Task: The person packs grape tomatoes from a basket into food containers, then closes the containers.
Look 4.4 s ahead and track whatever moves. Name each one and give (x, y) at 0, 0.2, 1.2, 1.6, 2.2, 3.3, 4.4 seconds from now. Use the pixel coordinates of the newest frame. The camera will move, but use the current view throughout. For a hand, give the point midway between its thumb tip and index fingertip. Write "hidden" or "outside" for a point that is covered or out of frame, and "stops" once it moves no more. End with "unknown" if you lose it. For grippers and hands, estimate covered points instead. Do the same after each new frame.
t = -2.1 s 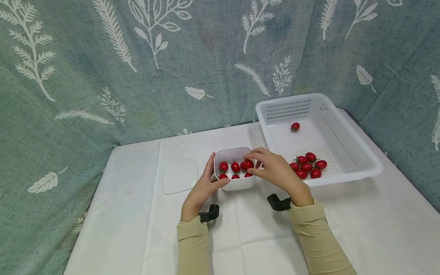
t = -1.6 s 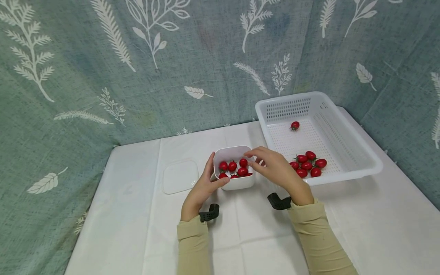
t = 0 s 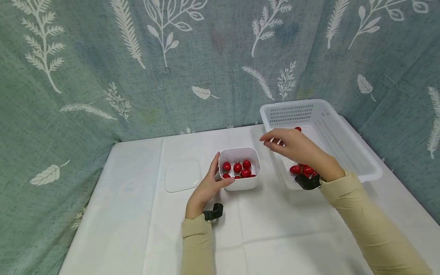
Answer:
right hand: (255, 144) (257, 141) (285, 133) (289, 131) (286, 133) (290, 137) (281, 135)

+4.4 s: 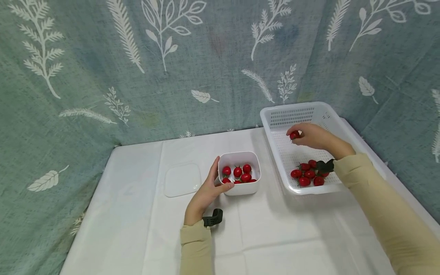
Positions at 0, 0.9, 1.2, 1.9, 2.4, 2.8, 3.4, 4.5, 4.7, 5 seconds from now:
red grape tomato: (294, 135) (293, 138) (291, 139) (282, 145) (274, 149) (267, 152) (257, 157) (255, 173) stops
right hand: (282, 139) (280, 139) (279, 141) (271, 146) (264, 148) (257, 151) (247, 156) (243, 163) stops

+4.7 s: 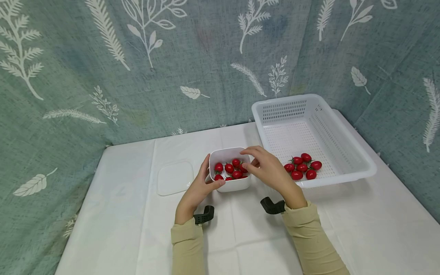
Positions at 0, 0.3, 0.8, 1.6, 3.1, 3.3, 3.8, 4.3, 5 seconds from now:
red grape tomato: (306, 157) (306, 157) (306, 157) (306, 157) (306, 157) (306, 157) (304, 155) (301, 151) (301, 148)
right hand: (233, 159) (233, 159) (231, 160) (243, 158) (291, 151) (291, 153) (291, 155) (290, 154) (290, 152)

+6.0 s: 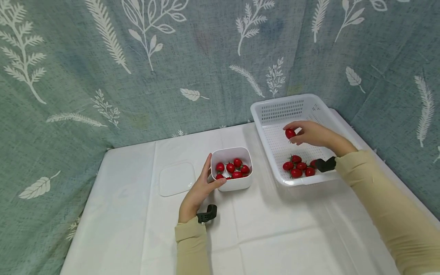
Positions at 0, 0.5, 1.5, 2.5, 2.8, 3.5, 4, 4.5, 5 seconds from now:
red grape tomato: (290, 134) (281, 134) (256, 142) (240, 155) (237, 157) (233, 162) (231, 164) stops
right hand: (278, 136) (270, 136) (245, 142) (228, 154) (226, 156) (222, 162) (221, 165) (221, 166) (224, 162)

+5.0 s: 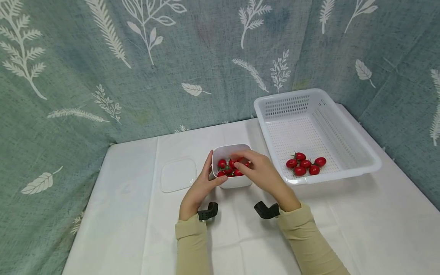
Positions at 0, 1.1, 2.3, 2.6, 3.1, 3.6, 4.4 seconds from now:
right hand: (225, 160) (239, 158) (282, 152) (286, 153) (287, 156) (289, 159) (284, 151)

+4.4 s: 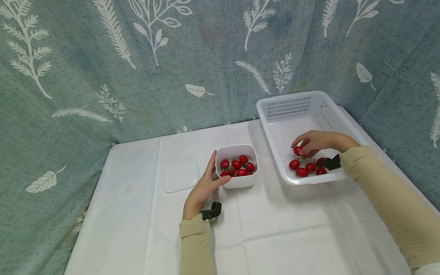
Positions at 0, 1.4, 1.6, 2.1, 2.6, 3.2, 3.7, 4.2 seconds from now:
red grape tomato: (298, 150) (287, 137) (285, 138) (276, 136) (269, 139) (260, 145) (249, 154) (238, 162)
right hand: (286, 152) (275, 141) (272, 140) (263, 137) (257, 139) (246, 145) (237, 154) (227, 161)

